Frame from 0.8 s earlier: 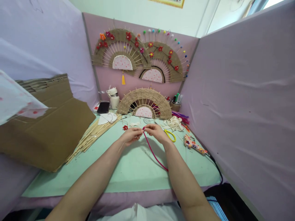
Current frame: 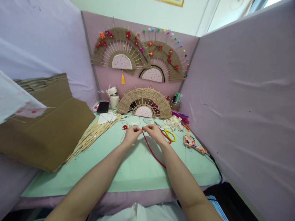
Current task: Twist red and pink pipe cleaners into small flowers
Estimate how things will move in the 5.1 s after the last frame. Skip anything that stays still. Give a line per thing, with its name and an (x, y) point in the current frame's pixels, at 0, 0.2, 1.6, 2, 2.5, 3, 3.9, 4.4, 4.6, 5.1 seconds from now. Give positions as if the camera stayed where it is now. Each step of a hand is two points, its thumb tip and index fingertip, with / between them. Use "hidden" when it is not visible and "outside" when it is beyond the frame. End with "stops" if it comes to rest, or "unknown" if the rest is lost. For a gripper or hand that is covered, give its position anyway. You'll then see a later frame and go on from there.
dark pink pipe cleaner: (149, 148) (149, 148) (149, 146) (145, 146) (138, 145) (140, 144) (133, 141) stops

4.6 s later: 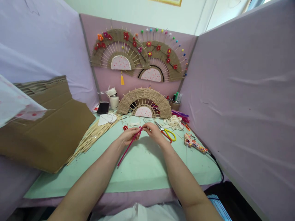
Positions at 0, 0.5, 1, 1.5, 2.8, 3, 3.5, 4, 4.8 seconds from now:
dark pink pipe cleaner: (132, 141) (133, 141) (134, 140) (141, 129) stops

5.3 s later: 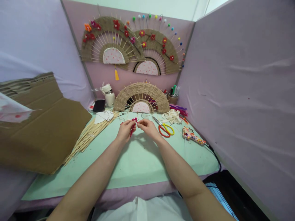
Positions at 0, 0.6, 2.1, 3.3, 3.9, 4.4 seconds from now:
dark pink pipe cleaner: (134, 125) (133, 137) (142, 134) (138, 126) (137, 136) (131, 134)
left hand: (137, 121)/(136, 121) (138, 124)/(136, 124) (138, 124)/(137, 121) (139, 127)/(138, 128) (138, 125)/(137, 125) (139, 127)/(138, 128)

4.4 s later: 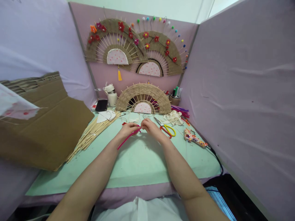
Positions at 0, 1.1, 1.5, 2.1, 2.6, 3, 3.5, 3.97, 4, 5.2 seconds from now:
dark pink pipe cleaner: (132, 134) (133, 135) (133, 134) (143, 128) (134, 133) (140, 128) (138, 132) (138, 133) (139, 134) (140, 136)
right hand: (143, 127)/(141, 128) (144, 123)/(142, 125) (143, 125)/(142, 128) (143, 128)/(145, 132) (143, 125)/(142, 125) (143, 125)/(143, 127) stops

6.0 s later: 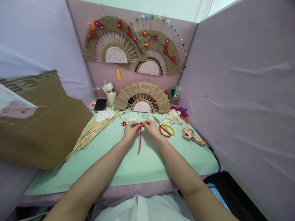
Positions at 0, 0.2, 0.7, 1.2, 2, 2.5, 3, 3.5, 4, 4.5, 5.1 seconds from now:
dark pink pipe cleaner: (141, 134) (142, 134) (144, 133) (144, 136) (143, 135) (140, 132) (139, 125) (139, 125) (141, 126) (142, 122) (146, 122)
right hand: (142, 122)/(142, 126) (143, 123)/(142, 125) (141, 125)/(141, 128) (142, 128)/(141, 130) (143, 124)/(143, 126) (140, 124)/(142, 127) (142, 125)/(142, 127) (141, 126)/(141, 128) (143, 125)/(142, 127) (143, 121)/(143, 125) (142, 125)/(142, 125)

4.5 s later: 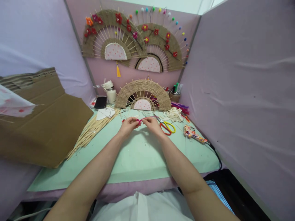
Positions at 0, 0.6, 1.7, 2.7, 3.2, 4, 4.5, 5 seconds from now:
left hand: (141, 121)/(138, 121) (142, 122)/(141, 121) (139, 121)/(139, 121) (142, 125)/(144, 124) (141, 124)/(141, 122) stops

